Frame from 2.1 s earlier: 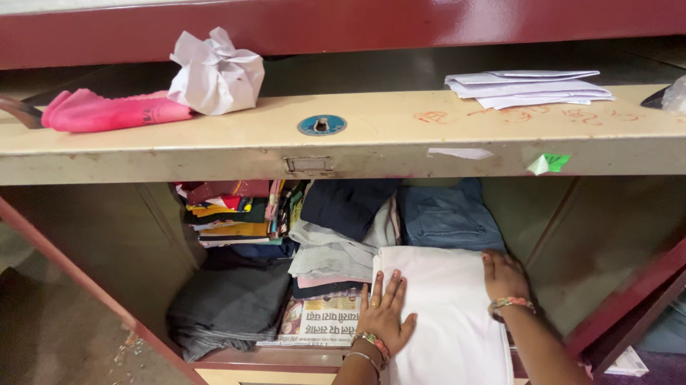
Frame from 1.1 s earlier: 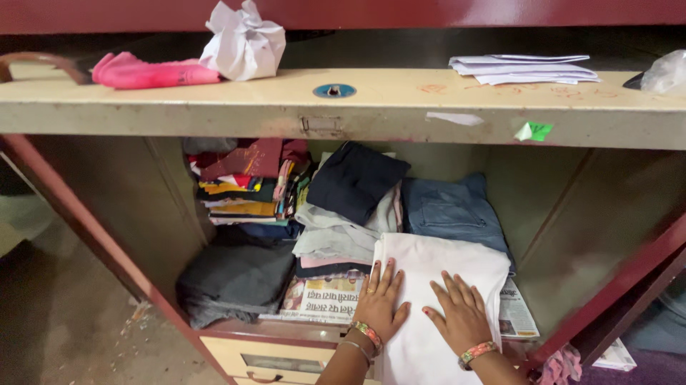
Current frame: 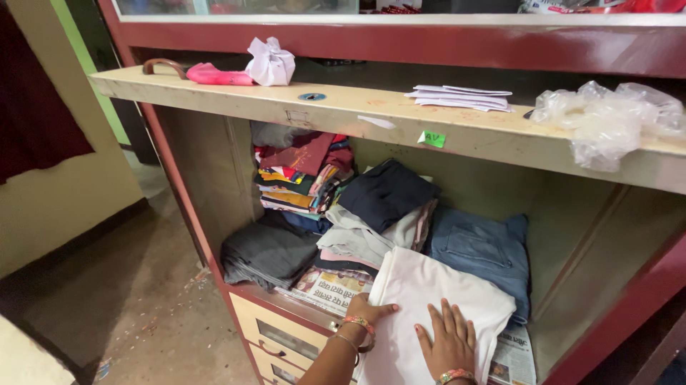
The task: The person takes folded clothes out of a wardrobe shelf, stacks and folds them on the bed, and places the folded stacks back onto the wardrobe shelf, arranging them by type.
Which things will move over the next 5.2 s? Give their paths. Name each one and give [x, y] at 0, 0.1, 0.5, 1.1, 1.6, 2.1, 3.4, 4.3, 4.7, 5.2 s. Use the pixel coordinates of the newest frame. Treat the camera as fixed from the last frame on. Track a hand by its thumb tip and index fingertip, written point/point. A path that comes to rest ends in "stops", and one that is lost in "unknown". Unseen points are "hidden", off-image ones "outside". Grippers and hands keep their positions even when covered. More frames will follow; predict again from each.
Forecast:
folded white garment: [431, 323] [431, 322] [432, 319] [292, 340] [208, 378] outside outside hidden hidden hidden
left hand: [396, 309]/[373, 302] [399, 307]/[374, 298] [397, 315]/[381, 304] [221, 349]/[215, 330] outside outside outside unknown
right hand: [418, 328]/[431, 303] [419, 328]/[432, 304] [421, 335]/[435, 310] [348, 348]/[387, 328] outside/[282, 355] outside/[271, 365] outside unknown

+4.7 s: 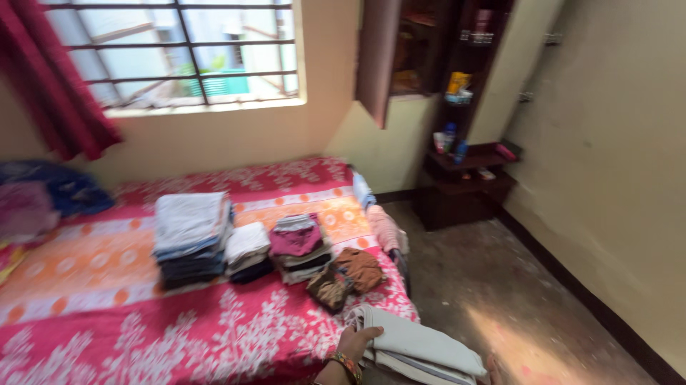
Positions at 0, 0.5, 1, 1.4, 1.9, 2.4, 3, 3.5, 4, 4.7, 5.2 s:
folded white garment: [418, 348] [311, 307] [180, 321] [160, 323] [172, 296] [182, 263] [185, 246] [185, 244] [206, 241] [198, 220] [200, 192]
left hand: [379, 328]/[376, 327] [270, 306]/[261, 305] [137, 325]/[136, 319] [121, 330]/[116, 327] [135, 297]/[125, 297] [139, 269]/[135, 272] [124, 257]/[131, 254] [85, 262]/[90, 263] [111, 250]/[118, 250] [130, 241]/[133, 241] [133, 236]/[135, 238]
right hand: [501, 337]/[465, 329] [380, 332]/[331, 337] [209, 299]/[189, 303] [173, 297]/[170, 303] [192, 282]/[188, 284] [198, 253]/[195, 254] [204, 239]/[204, 240] [194, 231]/[200, 230] [215, 235]/[219, 236] [209, 212]/[212, 215] [207, 180]/[202, 180]

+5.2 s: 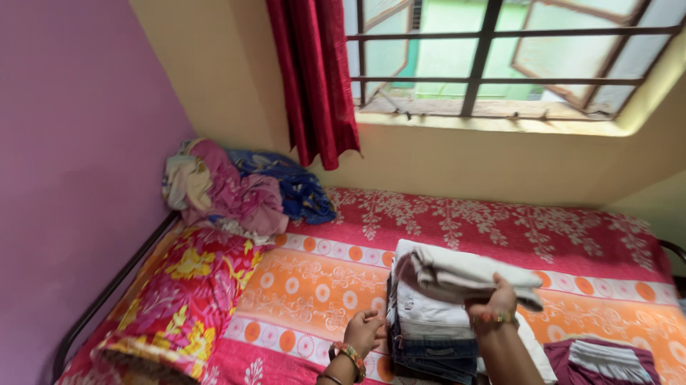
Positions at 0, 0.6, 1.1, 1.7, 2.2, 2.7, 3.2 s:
folded white garment: [472, 278] [437, 287] [450, 246] [442, 288] stops
left hand: [381, 319]/[377, 313] [365, 341]/[358, 336] [372, 333]/[364, 329] [372, 347]/[364, 342] [384, 345]/[376, 341] [400, 332]/[391, 325] [392, 318]/[393, 313]
right hand: [498, 274]/[484, 265] [452, 320]/[443, 318] [465, 247]/[455, 242] [452, 327]/[441, 328] [457, 346]/[445, 348] [484, 332]/[486, 329] [471, 326]/[471, 320]

